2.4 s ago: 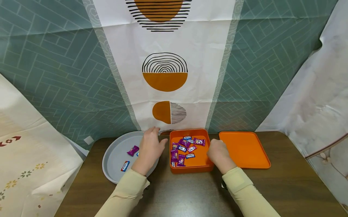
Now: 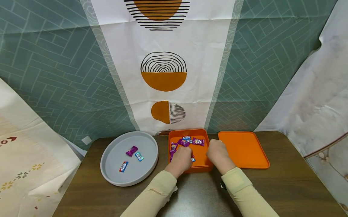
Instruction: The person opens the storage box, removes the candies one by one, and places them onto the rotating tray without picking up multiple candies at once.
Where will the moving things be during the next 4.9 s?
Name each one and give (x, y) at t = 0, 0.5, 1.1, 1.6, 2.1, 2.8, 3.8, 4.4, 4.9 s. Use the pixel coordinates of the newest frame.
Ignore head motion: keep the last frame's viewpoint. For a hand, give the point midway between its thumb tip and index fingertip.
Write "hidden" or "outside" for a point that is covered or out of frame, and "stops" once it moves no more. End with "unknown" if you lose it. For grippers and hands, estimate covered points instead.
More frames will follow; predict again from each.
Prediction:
blue and red wrapped candy: (193, 160) (193, 159) (184, 150) (176, 142) (154, 136) hidden hidden (149, 155) (149, 155)
left hand: (190, 160) (191, 161) (189, 154) (176, 143) (151, 139) (142, 148) (168, 139) (183, 154) (182, 159)

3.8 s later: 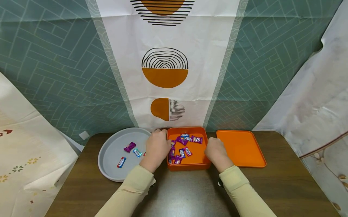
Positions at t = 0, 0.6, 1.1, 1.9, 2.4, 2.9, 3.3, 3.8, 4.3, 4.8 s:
purple wrapped candy: (178, 160) hidden hidden (184, 155) (184, 154) (184, 154) (182, 150) (172, 138) (141, 132) (117, 143)
left hand: (167, 136) (182, 152) (181, 156) (180, 155) (181, 154) (181, 154) (181, 151) (172, 139) (142, 133) (115, 146)

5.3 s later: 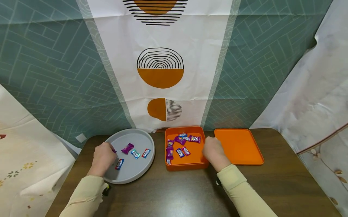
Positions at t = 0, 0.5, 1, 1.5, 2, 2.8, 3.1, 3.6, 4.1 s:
purple wrapped candy: (114, 151) (117, 157) (116, 158) stops
left hand: (112, 155) (112, 157) (125, 137) (165, 137) (181, 157) stops

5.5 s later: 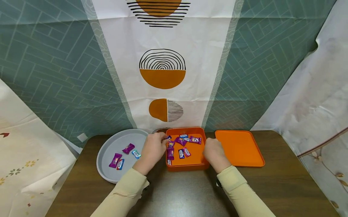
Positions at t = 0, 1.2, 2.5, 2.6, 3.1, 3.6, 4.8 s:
dark blue and white wrapped candy: (169, 138) (145, 144) (141, 152) stops
purple wrapped candy: (170, 154) (170, 154) hidden hidden hidden hidden (181, 146)
left hand: (167, 139) (141, 146) (182, 152) (184, 155) (181, 157) (180, 153) (180, 151)

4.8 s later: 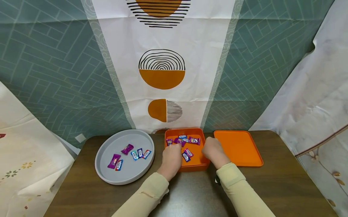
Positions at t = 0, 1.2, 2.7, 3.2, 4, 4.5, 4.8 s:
purple wrapped candy: (180, 146) (135, 137) (131, 155) (130, 157) (128, 159) stops
left hand: (179, 151) (134, 139) (126, 157) (143, 145) (174, 154) (177, 157) (177, 156)

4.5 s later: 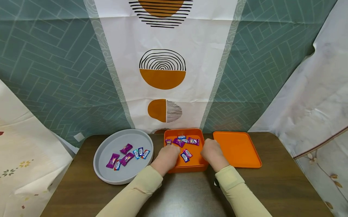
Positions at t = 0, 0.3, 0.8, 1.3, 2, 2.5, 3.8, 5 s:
blue and red wrapped candy: hidden hidden hidden hidden hidden (165, 140) (134, 152) (134, 167)
left hand: (176, 157) (176, 157) (177, 158) (177, 157) (173, 149) (164, 140) (130, 153) (139, 144)

